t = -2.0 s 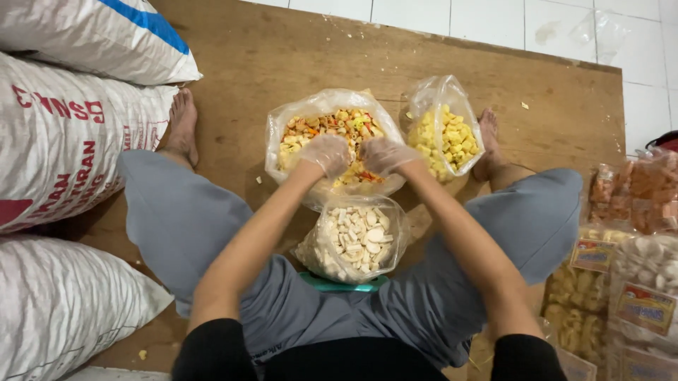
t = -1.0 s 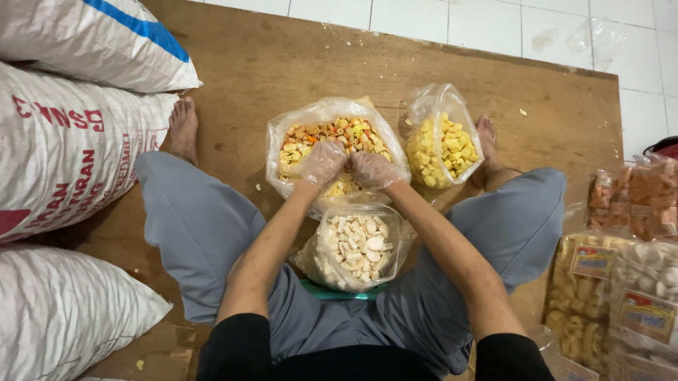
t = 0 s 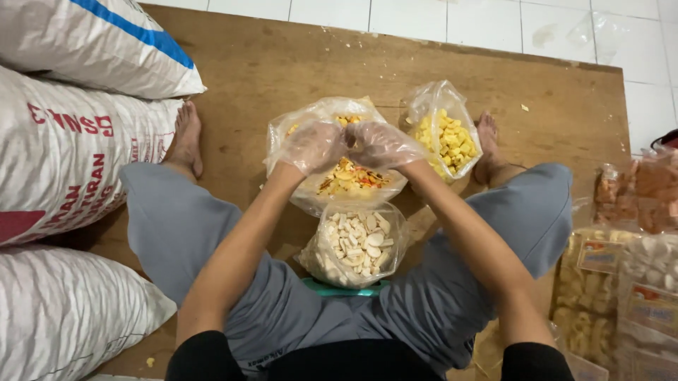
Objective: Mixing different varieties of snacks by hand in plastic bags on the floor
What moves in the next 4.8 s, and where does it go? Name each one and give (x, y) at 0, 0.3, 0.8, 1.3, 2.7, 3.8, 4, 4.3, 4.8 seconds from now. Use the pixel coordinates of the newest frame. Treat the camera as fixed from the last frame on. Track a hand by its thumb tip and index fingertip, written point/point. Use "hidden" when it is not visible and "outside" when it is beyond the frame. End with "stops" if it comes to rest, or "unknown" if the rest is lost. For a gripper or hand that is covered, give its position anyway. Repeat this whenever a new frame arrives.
left hand: (345, 149)/(336, 152) (353, 174)/(345, 175) (348, 199)/(343, 195) (337, 156)/(338, 158) (344, 148)/(338, 144) (334, 156)/(333, 158) (336, 152)/(336, 153) (332, 161)/(330, 153) (313, 143)/(319, 134)
right hand: (343, 160)/(346, 152) (353, 181)/(359, 178) (378, 200)/(375, 201) (361, 170)/(361, 167) (369, 126)/(374, 118) (373, 183)/(371, 187) (364, 168)/(361, 168) (357, 168)/(357, 164) (350, 172)/(353, 171)

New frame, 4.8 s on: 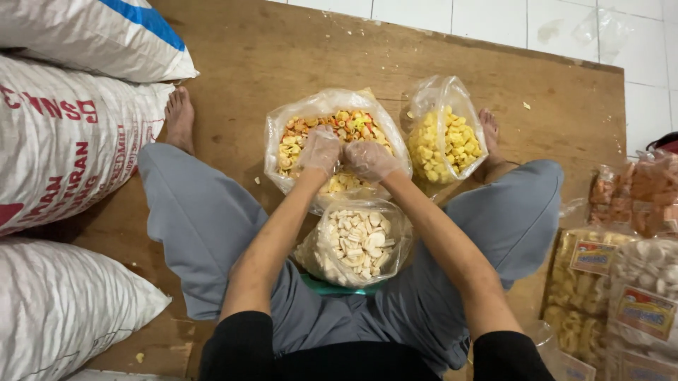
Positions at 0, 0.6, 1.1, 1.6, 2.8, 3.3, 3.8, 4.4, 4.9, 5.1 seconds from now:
left hand: (309, 135)/(316, 126) (339, 146)/(334, 151) (329, 166)/(312, 166) (299, 148)/(297, 149) (364, 169)/(357, 165) (348, 192)/(352, 179) (325, 180)/(319, 170) (328, 177)/(320, 171) (334, 167)/(328, 162) (337, 165)/(329, 162)
right hand: (347, 167)/(350, 165) (330, 155)/(333, 148) (378, 230)/(366, 222) (355, 146)/(372, 142) (354, 181)/(359, 177) (380, 238)/(374, 233) (360, 176)/(365, 172) (347, 188)/(352, 156) (340, 169)/(344, 159) (343, 157)/(350, 154)

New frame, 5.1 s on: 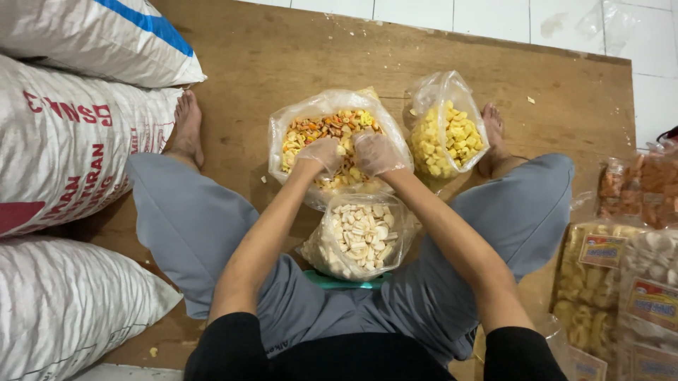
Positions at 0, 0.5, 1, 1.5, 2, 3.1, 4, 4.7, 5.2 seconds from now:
left hand: (343, 161)/(335, 159) (337, 163)/(335, 161) (332, 165)/(332, 169) (329, 150)/(335, 137) (332, 150)/(334, 151) (345, 134)/(345, 135) (316, 153)/(317, 145) (342, 149)/(345, 140) (339, 154)/(347, 145)
right hand: (349, 153)/(356, 150) (353, 153)/(345, 139) (349, 174)/(351, 165) (347, 125)/(364, 134) (352, 161)/(361, 155) (365, 139)/(372, 134) (366, 150)/(360, 154) (356, 149)/(358, 141) (353, 152)/(359, 144)

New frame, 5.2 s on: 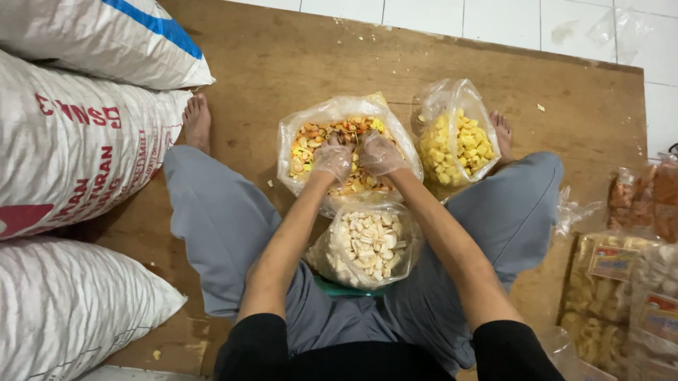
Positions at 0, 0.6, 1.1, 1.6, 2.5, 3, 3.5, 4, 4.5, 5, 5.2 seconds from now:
left hand: (343, 159)/(352, 150) (356, 157)/(349, 157) (355, 146)/(354, 148) (363, 158)/(359, 165) (346, 158)/(345, 159) (350, 151)/(352, 151) (343, 143)/(347, 144) (351, 149)/(344, 148) (332, 145)/(335, 149) (319, 150)/(315, 155) (319, 152)/(315, 152)
right hand: (357, 156)/(363, 148) (355, 154)/(354, 147) (355, 156)/(352, 141) (354, 164)/(363, 156) (370, 165)/(369, 164) (360, 152)/(362, 155) (350, 154)/(354, 147) (349, 150)/(350, 144) (355, 157)/(348, 153) (377, 166)/(373, 161) (377, 159)/(373, 161)

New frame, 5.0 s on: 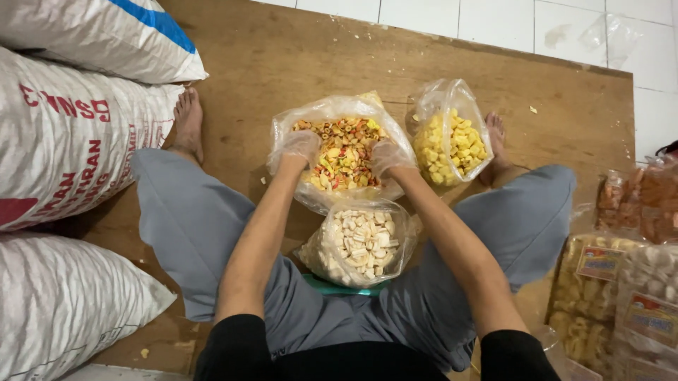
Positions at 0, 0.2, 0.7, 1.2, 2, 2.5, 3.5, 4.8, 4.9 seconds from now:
left hand: (317, 150)/(313, 155) (317, 152)/(313, 151) (324, 150)/(312, 142) (355, 147)/(348, 147) (344, 162)/(311, 160) (312, 127)/(320, 116) (325, 173)/(324, 169) (258, 187)/(244, 179) (258, 189)/(244, 182)
right hand: (375, 167)/(371, 162) (376, 160)/(372, 162) (373, 160)/(376, 153) (343, 156)/(357, 136) (343, 191)/(382, 157) (361, 125)/(371, 113) (356, 165)/(351, 156) (340, 161)/(325, 154) (345, 155)/(337, 145)

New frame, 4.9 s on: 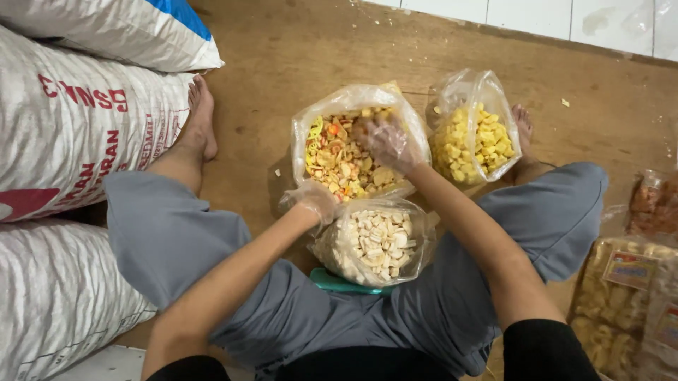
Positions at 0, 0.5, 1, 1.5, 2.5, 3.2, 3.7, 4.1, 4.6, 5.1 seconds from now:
mixed colorful snack pieces: (350, 153) (357, 147) (362, 144) (362, 147) (362, 150) (362, 144) (361, 143) (360, 148) (358, 140) (358, 140)
left hand: (273, 180)/(260, 173) (344, 195)/(339, 195) (346, 153)/(345, 154) (355, 148)/(353, 149) (389, 164)/(376, 152) (359, 162)/(355, 161) (358, 163)/(354, 162) (363, 145)/(357, 142) (369, 147)/(369, 158) (361, 162)/(358, 168)
right hand: (362, 146)/(354, 136) (368, 187)/(359, 176) (372, 149)/(377, 149) (361, 152)/(366, 139) (386, 172)/(388, 171) (377, 169)/(381, 169) (356, 165)/(369, 160) (355, 147)/(359, 143) (376, 164)/(385, 156) (406, 237)/(399, 221)

